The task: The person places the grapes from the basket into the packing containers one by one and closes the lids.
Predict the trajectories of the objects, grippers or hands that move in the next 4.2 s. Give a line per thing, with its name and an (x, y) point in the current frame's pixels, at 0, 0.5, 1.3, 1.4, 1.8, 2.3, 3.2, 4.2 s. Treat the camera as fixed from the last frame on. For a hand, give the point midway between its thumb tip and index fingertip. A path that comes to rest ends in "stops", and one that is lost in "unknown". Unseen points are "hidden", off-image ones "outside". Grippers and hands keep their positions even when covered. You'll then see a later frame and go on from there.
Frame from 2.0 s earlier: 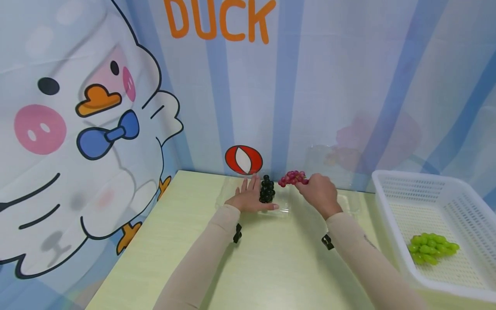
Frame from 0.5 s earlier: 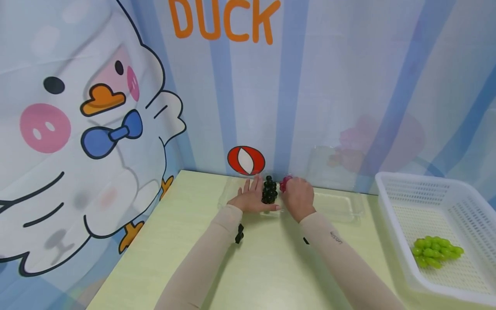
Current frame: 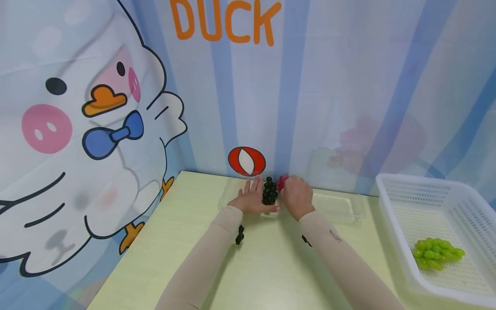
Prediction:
red grape bunch: (283, 182) (283, 176) (281, 185) (280, 186) (279, 190) (281, 189) stops
right hand: (283, 188) (285, 181) (278, 195) (277, 195) (276, 197) (277, 197) stops

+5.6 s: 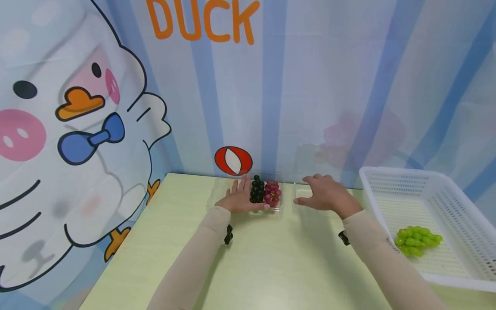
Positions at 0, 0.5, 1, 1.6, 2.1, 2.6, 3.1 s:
right hand: (294, 187) (305, 187) (324, 187) (357, 193) (371, 199) (385, 209) (393, 217)

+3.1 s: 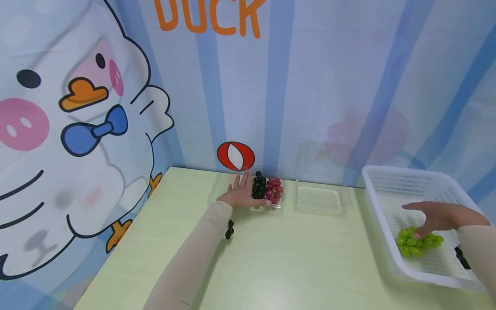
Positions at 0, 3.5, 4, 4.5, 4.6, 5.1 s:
green grape bunch: (418, 241) hidden hidden hidden (405, 235) (403, 233)

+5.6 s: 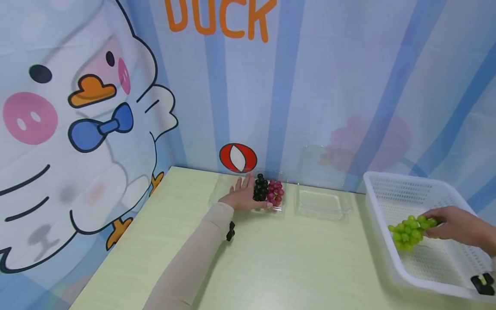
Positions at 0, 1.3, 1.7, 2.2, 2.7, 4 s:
green grape bunch: (412, 231) (420, 200) (418, 195) (414, 191) (407, 189) (382, 185)
right hand: (405, 220) (426, 196) (426, 196) (415, 192) (409, 192) (384, 186)

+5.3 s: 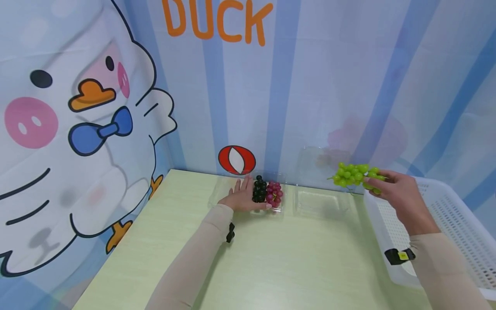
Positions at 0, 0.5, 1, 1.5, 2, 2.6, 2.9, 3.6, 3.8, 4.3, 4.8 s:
green grape bunch: (356, 176) (348, 176) (343, 178) (336, 179) (329, 180) (323, 183) (323, 185) (323, 187) (323, 189) (322, 193) (321, 195)
right hand: (360, 171) (353, 171) (347, 173) (338, 174) (331, 175) (326, 177) (326, 178) (325, 181) (325, 182) (325, 186) (323, 188)

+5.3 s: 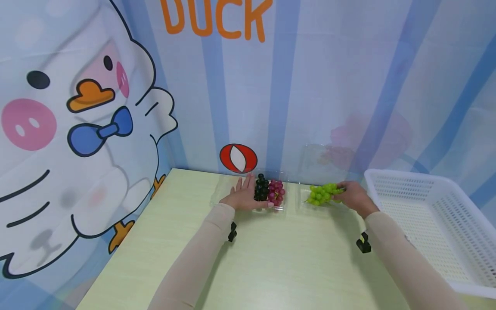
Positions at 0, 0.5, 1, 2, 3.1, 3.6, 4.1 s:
green grape bunch: (325, 194) (322, 195) (322, 198) (324, 199) (323, 201) (331, 204) (331, 204)
right hand: (327, 189) (324, 192) (325, 194) (325, 193) (317, 184) (307, 179) (300, 177)

